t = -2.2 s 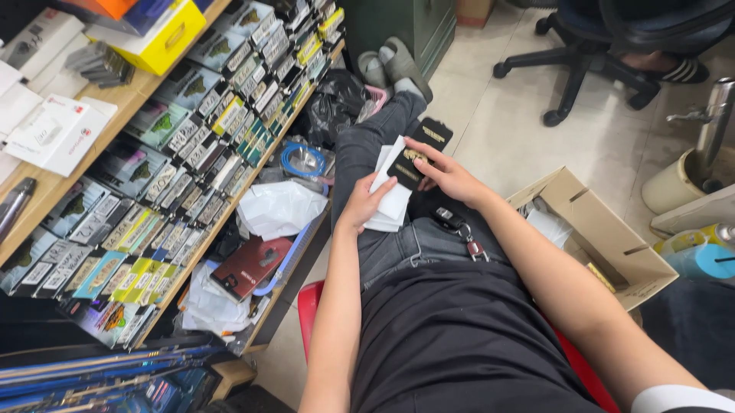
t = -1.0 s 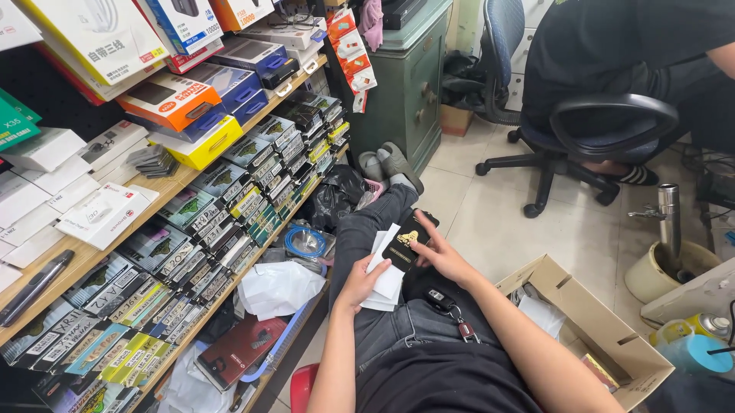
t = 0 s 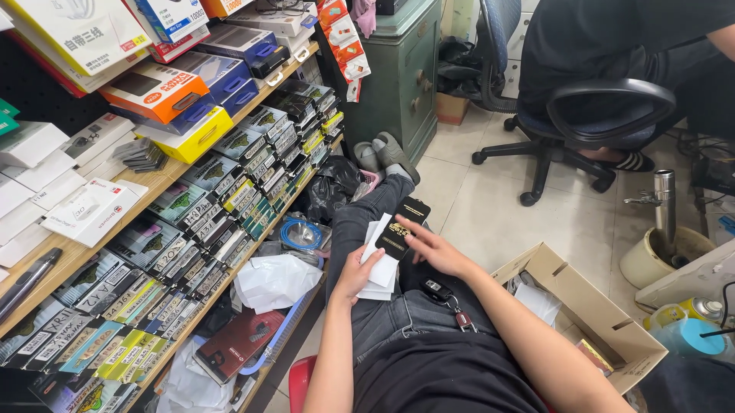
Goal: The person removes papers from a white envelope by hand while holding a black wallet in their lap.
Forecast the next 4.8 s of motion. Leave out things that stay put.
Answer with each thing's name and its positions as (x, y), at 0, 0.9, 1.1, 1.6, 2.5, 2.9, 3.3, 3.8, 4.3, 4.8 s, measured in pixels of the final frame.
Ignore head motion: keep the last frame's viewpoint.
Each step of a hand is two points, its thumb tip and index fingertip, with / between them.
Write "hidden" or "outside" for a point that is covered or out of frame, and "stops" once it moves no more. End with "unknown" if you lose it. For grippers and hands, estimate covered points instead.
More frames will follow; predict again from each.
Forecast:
right hand: (404, 236)/(395, 216) (417, 228)/(418, 202) (400, 251)/(384, 235) (403, 253)/(390, 248) (393, 262)/(380, 241) (412, 226)/(421, 198) (392, 268)/(377, 249) (419, 225)/(425, 199) (400, 267)/(384, 252) (409, 238)/(401, 219)

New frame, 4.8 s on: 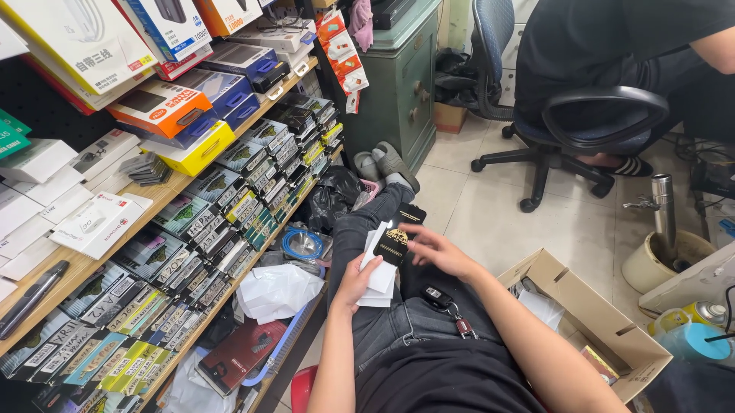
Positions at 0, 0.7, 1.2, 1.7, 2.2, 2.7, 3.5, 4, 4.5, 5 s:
black screen protector with gold logo: (400, 235) (407, 236) (405, 238) (403, 244) (396, 259) (421, 222) (408, 233) (409, 240) (400, 246) (397, 240)
white paper sleeve: (379, 259) (382, 262) (383, 263) (382, 275) (381, 294) (395, 285) (396, 287) (387, 290) (388, 289) (387, 283)
stack of white paper sleeves: (374, 286) (374, 287) (374, 287) (373, 282) (373, 250) (378, 253) (375, 258) (378, 248) stops
right hand: (409, 245)/(401, 227) (397, 262)/(385, 247) (411, 237)/(414, 225) (404, 244)/(404, 242) (396, 257)/(393, 256) (427, 222)/(430, 220) (417, 236)/(416, 227) (417, 240)/(415, 235) (412, 250)/(413, 222) (403, 256)/(401, 231)

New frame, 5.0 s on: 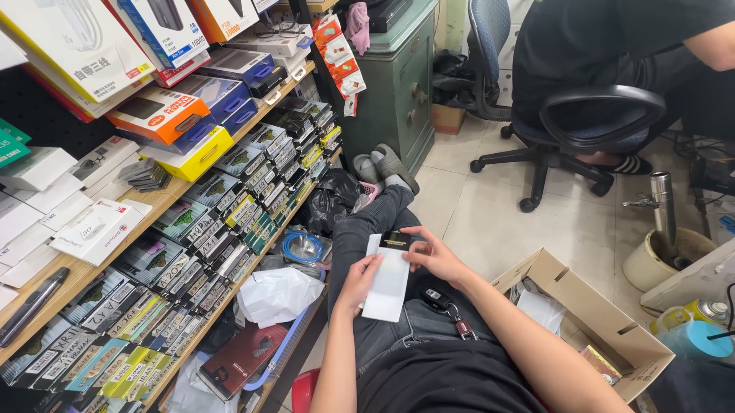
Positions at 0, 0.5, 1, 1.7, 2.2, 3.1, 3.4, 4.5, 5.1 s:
white paper sleeve: (387, 285) (390, 275) (421, 245) (542, 313) stops
stack of white paper sleeves: (373, 248) (376, 249) (381, 271) (383, 273) (382, 272) (385, 273) (375, 278) stops
black screen protector with gold logo: hidden hidden hidden hidden hidden hidden hidden (423, 236) (444, 216)
left hand: (384, 254)/(391, 261) (387, 259)/(389, 262) (375, 252)/(392, 256) (376, 255)/(395, 261) (377, 254)/(395, 258) (383, 269)/(392, 258) (392, 270)/(393, 256) (400, 272)/(398, 271) (392, 265)/(393, 265)
right hand: (403, 258)/(401, 233) (405, 254)/(401, 245) (438, 226)/(437, 213) (553, 316)/(552, 316) (534, 333)/(525, 337) (433, 225)/(429, 220) (413, 247)/(411, 236) (436, 223)/(433, 233) (464, 210)/(462, 226)

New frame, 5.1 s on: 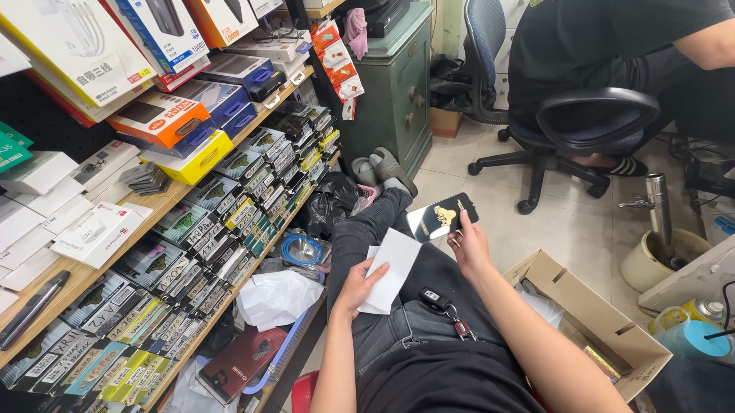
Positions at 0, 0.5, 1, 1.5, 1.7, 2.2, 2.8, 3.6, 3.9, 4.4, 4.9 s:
black screen protector with gold logo: (442, 217) (412, 245) (405, 240) (409, 246) (408, 244) (410, 245) (408, 238) (396, 232) stops
white paper sleeve: (390, 270) (385, 282) (380, 276) (383, 282) (382, 280) (383, 282) (381, 278) stops
left hand: (391, 265)/(391, 265) (393, 266)/(395, 266) (384, 262)/(388, 262) (391, 266)/(393, 269) (389, 263)/(391, 265) (391, 265)/(393, 267) (386, 264)/(389, 265) (378, 259)/(382, 262) stops
right hand: (461, 210)/(460, 226) (422, 230)/(423, 237) (400, 255)/(387, 241) (421, 231)/(422, 211) (406, 245)/(398, 224) (413, 236)/(410, 213) (396, 261)/(383, 247) (397, 270)/(382, 266) (411, 242)/(405, 222) (398, 268)/(380, 257) (410, 244)/(401, 232)

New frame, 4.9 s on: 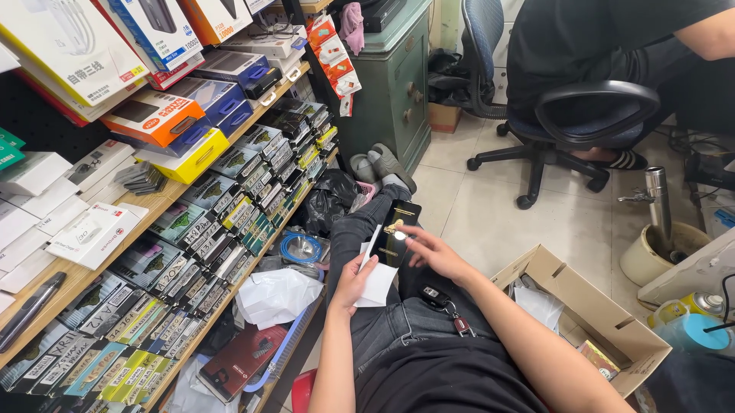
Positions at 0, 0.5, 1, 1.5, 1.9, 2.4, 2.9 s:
black screen protector with gold logo: (397, 232) (406, 241) (408, 242) (409, 239) (408, 242) (403, 234) (400, 236)
right hand: (409, 241)/(399, 228) (402, 247)/(391, 228) (410, 237)/(407, 215) (392, 272)/(379, 258) (413, 231)/(417, 206) (392, 269)/(378, 257) (401, 244)/(395, 225)

